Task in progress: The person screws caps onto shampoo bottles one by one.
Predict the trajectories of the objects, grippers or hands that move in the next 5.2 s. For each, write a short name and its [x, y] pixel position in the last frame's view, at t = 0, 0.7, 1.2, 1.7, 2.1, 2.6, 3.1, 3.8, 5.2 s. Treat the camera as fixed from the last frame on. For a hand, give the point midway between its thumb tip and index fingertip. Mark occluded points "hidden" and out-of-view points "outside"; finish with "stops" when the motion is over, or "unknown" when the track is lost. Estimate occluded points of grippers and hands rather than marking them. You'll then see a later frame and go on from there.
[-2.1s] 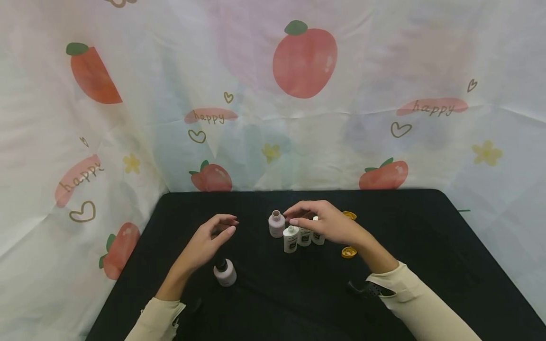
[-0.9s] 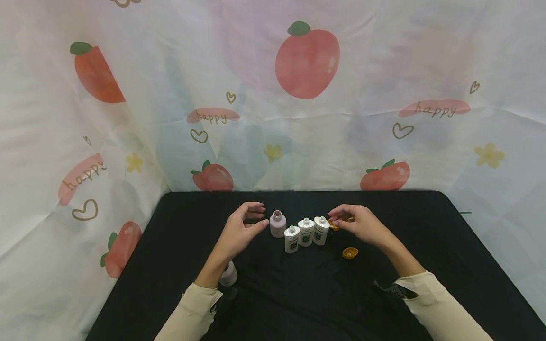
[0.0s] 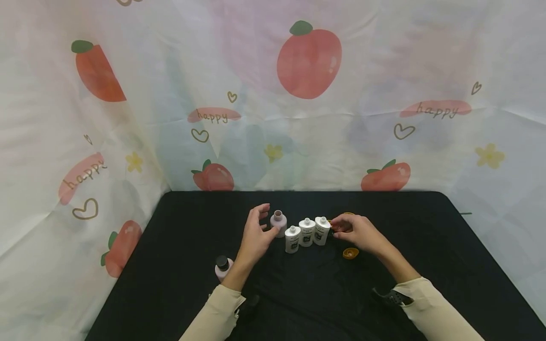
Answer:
black screw cap: hidden [337, 231] [337, 231] [336, 231] [337, 230] [337, 227] [335, 222] [334, 216] [313, 202]
right hand: [342, 230] [340, 230] [339, 231] [338, 233] [338, 232] [340, 228] [341, 222] [340, 215] [320, 204]

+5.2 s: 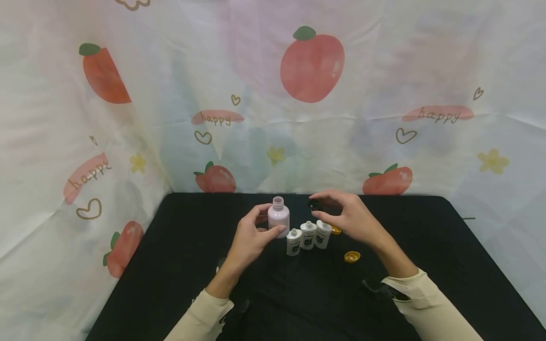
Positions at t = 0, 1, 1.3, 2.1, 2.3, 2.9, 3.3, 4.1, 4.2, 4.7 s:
pink shampoo bottle: [278, 218] [291, 217] [295, 218] [297, 223] stops
black screw cap: [315, 205] [310, 197] [309, 199] [303, 199] [303, 199] [301, 202] [301, 205] stops
left hand: [289, 216] [301, 217] [306, 217] [308, 219] stops
right hand: [322, 207] [320, 200] [317, 200] [313, 199] [314, 199] [312, 203] [311, 205] [313, 207] [313, 207] [309, 207]

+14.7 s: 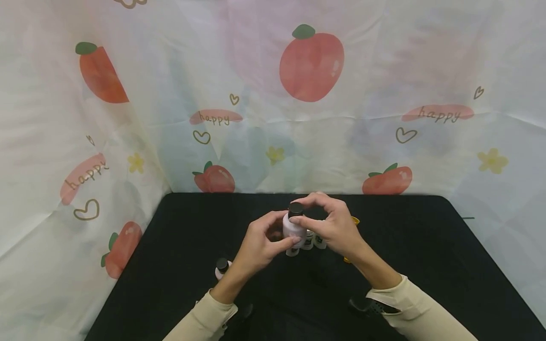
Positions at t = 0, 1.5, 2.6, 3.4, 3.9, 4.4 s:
pink shampoo bottle: [294, 231] [287, 240] [270, 258] [260, 267] [255, 275] [254, 279]
black screw cap: [295, 210] [287, 224] [271, 245] [259, 256] [253, 264] [253, 268]
left hand: [306, 226] [297, 236] [281, 254] [268, 262] [262, 270] [261, 275]
right hand: [303, 213] [295, 226] [278, 244] [269, 255] [262, 262] [263, 267]

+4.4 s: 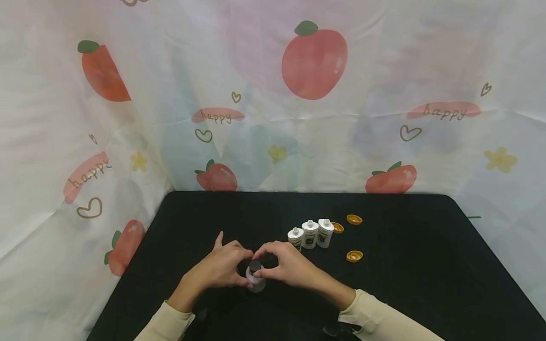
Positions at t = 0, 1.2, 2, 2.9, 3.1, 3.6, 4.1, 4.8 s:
left hand: [263, 274] [263, 275] [267, 263] [284, 234] [287, 234] [292, 231] [298, 230] [301, 232]
right hand: [265, 266] [263, 265] [274, 259] [308, 245] [317, 244] [337, 243] [352, 243] [359, 250]

